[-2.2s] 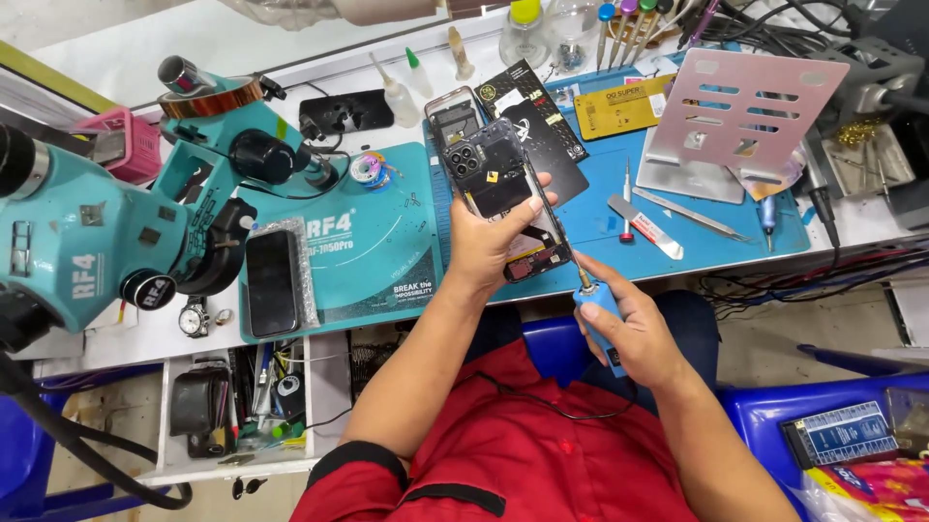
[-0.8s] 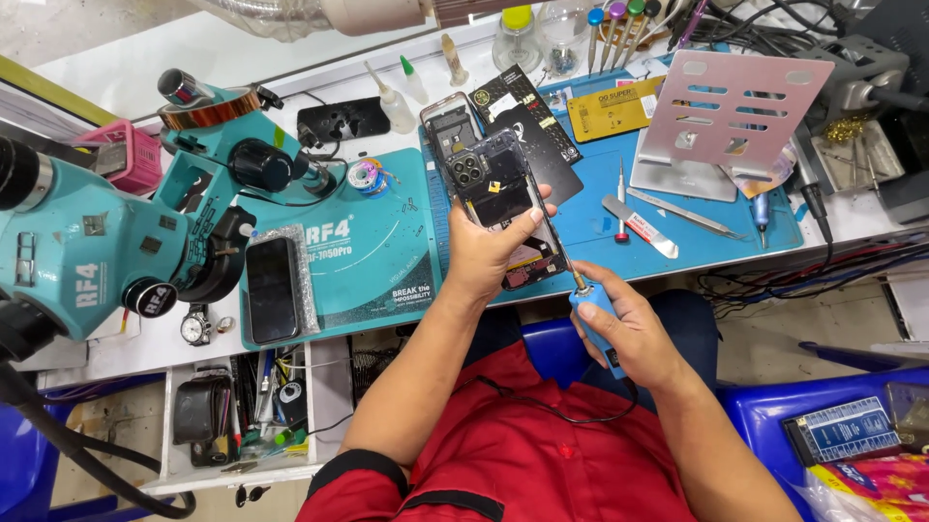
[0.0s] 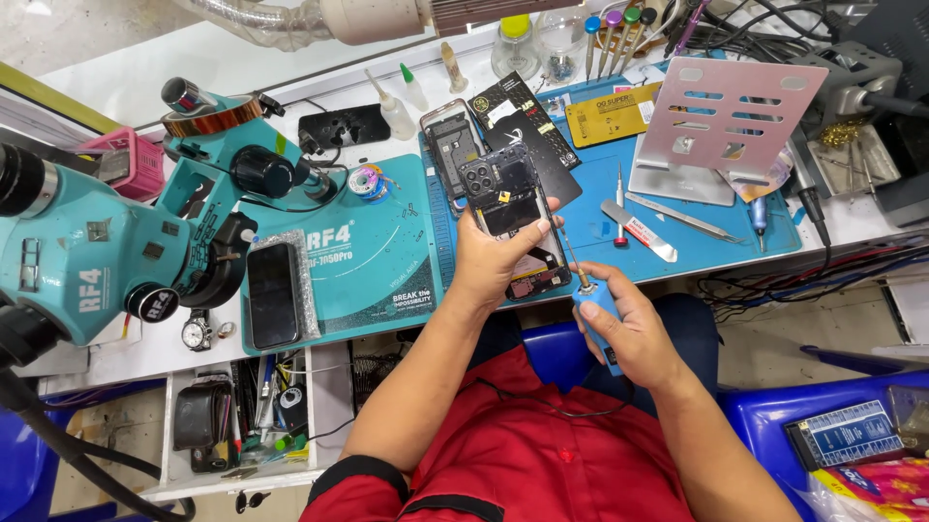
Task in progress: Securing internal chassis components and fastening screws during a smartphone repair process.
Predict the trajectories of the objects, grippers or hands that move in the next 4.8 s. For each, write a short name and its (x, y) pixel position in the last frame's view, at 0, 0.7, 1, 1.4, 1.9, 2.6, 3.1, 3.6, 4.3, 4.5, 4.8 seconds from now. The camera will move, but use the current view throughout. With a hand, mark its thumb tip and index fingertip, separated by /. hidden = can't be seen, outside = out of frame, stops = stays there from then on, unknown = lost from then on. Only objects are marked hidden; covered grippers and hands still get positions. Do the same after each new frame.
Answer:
black smartphone with exposed internals: (514, 222) (522, 223) (521, 225) (523, 226) (527, 229) (536, 236) (530, 229) (529, 231) (534, 236) stops
blue corded rotary tool: (597, 315) (603, 294) (608, 291) (604, 292) (605, 290) (608, 280) (616, 302) (604, 312) stops
left hand: (555, 227)/(528, 196) (560, 225)/(534, 194) (559, 228)/(537, 195) (561, 230)/(537, 197) (568, 236)/(543, 199) (580, 244)/(557, 208) (564, 225)/(554, 194) (569, 221)/(557, 203) (577, 227)/(567, 210) (581, 230)/(564, 216) (583, 233)/(566, 218)
right hand: (587, 305)/(571, 269) (581, 300)/(594, 249) (583, 296)/(599, 246) (582, 300)/(595, 247) (582, 296)/(597, 243) (584, 282)/(602, 230) (606, 289)/(594, 240) (595, 298)/(576, 260) (600, 296)/(578, 260) stops

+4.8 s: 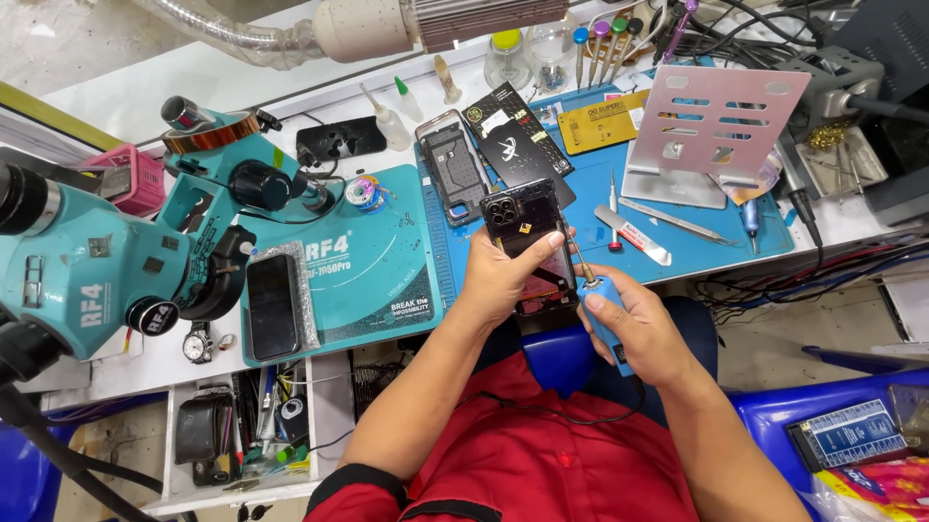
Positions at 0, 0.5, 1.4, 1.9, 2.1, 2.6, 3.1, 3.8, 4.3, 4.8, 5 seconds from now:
black smartphone with exposed internals: (528, 246) (538, 250) (531, 263) (532, 267) (526, 258) (525, 256) (525, 256) (512, 240) (510, 241) (513, 247) (515, 248)
blue corded rotary tool: (602, 312) (634, 284) (609, 282) (607, 274) (621, 279) (607, 285) (620, 276) (608, 312) (596, 317) stops
left hand: (574, 237)/(558, 223) (566, 233)/(563, 220) (571, 255)/(555, 230) (577, 256)/(557, 237) (563, 246)/(548, 227) (574, 251)/(556, 226) (571, 249)/(555, 226) (553, 228)/(535, 211) (561, 231)/(537, 214) (557, 237)/(540, 220) (562, 241)/(542, 223)
right hand: (592, 294)/(570, 269) (606, 293)/(610, 241) (582, 287)/(600, 230) (579, 271)/(599, 212) (593, 283)/(617, 225) (582, 287)/(598, 232) (591, 275)/(616, 222) (600, 292)/(575, 247) (586, 294)/(553, 257) (590, 293)/(555, 263) (592, 291)/(556, 267)

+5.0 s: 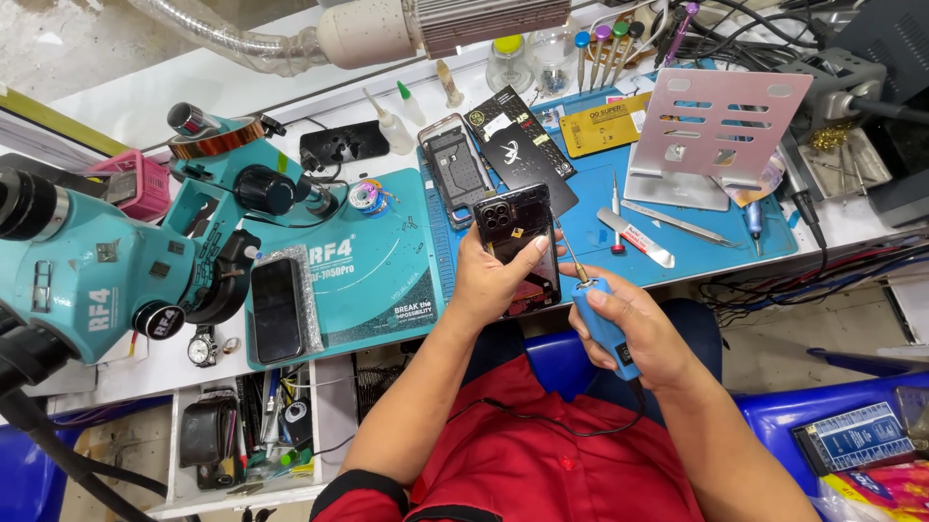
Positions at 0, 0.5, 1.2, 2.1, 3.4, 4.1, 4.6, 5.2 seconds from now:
blue corded rotary tool: (601, 318) (599, 311) (601, 314) (606, 302) (604, 302) (603, 302) (601, 301) (610, 284)
left hand: (564, 243)/(544, 226) (571, 244)/(548, 224) (555, 245)/(542, 227) (527, 235)/(515, 216) (527, 240)/(519, 222) stops
right hand: (594, 293)/(558, 269) (592, 286)/(559, 268) (594, 297)/(561, 271) (594, 290)/(569, 259) (587, 290)/(570, 271) (584, 291)/(570, 273) (583, 290)/(569, 272) (580, 287)/(580, 261)

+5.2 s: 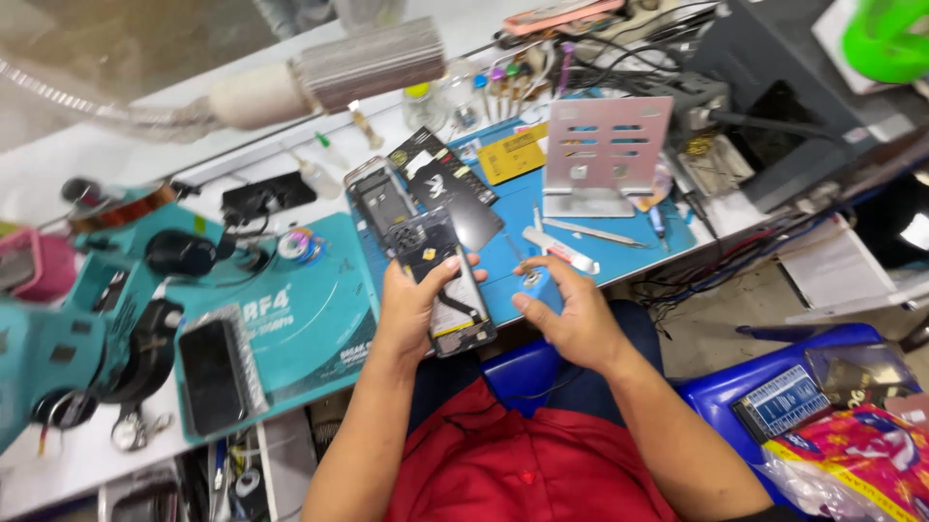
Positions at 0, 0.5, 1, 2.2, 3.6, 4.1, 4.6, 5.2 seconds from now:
black smartphone with exposed internals: (444, 283) (445, 287) (452, 291) (460, 287) (414, 299) (405, 306) (379, 317) (382, 302)
blue corded rotary tool: (543, 291) (537, 289) (530, 285) (530, 276) (536, 285) (535, 293) (532, 306) (548, 292)
left hand: (462, 260)/(454, 246) (474, 267)/(461, 249) (496, 273)/(477, 255) (492, 265)/(474, 246) (376, 334)/(384, 284) (379, 324)/(376, 279) (401, 292)/(373, 277) (382, 260)/(378, 231)
right hand: (516, 299)/(514, 274) (509, 295)/(522, 261) (505, 290)/(518, 255) (495, 292)/(506, 255) (502, 276)/(521, 258) (497, 289)/(523, 262) (492, 306)/(517, 280) (527, 283)/(532, 258)

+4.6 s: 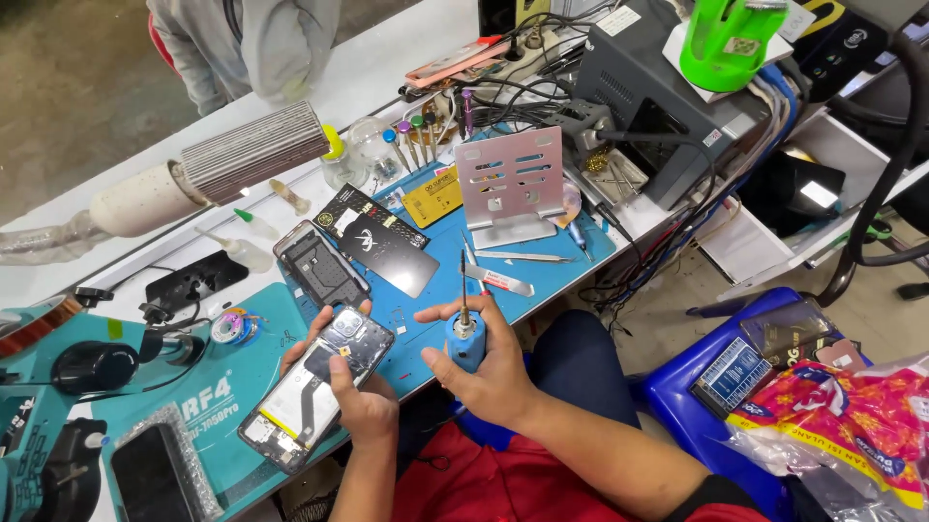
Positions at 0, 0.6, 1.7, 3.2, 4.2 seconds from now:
black smartphone with exposed internals: (318, 387) (323, 369) (314, 380) (308, 374) (299, 378)
blue corded rotary tool: (466, 342) (481, 325) (444, 353) (450, 348) (453, 347)
left hand: (336, 357)/(306, 348) (313, 328)/(307, 299) (349, 338)/(278, 324) (342, 332)/(275, 324) (324, 333)/(265, 334)
right hand: (427, 352)/(447, 321) (459, 320)/(461, 295) (416, 364)/(417, 324) (423, 361)/(424, 318) (426, 355)/(429, 313)

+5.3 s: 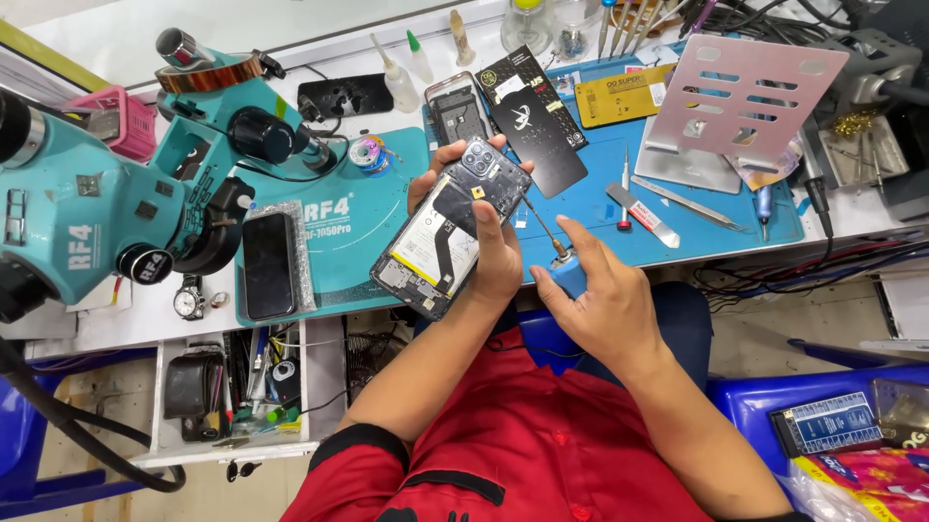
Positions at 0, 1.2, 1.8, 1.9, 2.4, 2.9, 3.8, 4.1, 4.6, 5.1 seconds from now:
black smartphone with exposed internals: (451, 229) (450, 226) (454, 217) (452, 221) (457, 236) (455, 236) (450, 233) (454, 239) (455, 241) (449, 198)
blue corded rotary tool: (570, 274) (566, 275) (568, 269) (568, 272) (569, 275) (573, 269) (589, 272) (577, 276) (580, 271) (623, 263)
left hand: (484, 205)/(429, 171) (468, 203)/(421, 169) (430, 197)/(455, 148) (452, 205)/(427, 161) (480, 235)/(424, 176) (473, 237)/(423, 178) (462, 233)/(419, 175) (468, 244)/(434, 181) (470, 245)/(438, 180) (408, 162)/(458, 169)
right hand: (538, 269)/(555, 221) (536, 272)/(552, 221) (537, 270)/(552, 216) (538, 272)/(553, 215) (536, 274)/(553, 216) (542, 269)/(561, 213) (553, 266)/(580, 209) (544, 273)/(564, 216) (544, 266)/(569, 208) (595, 241)/(610, 191)

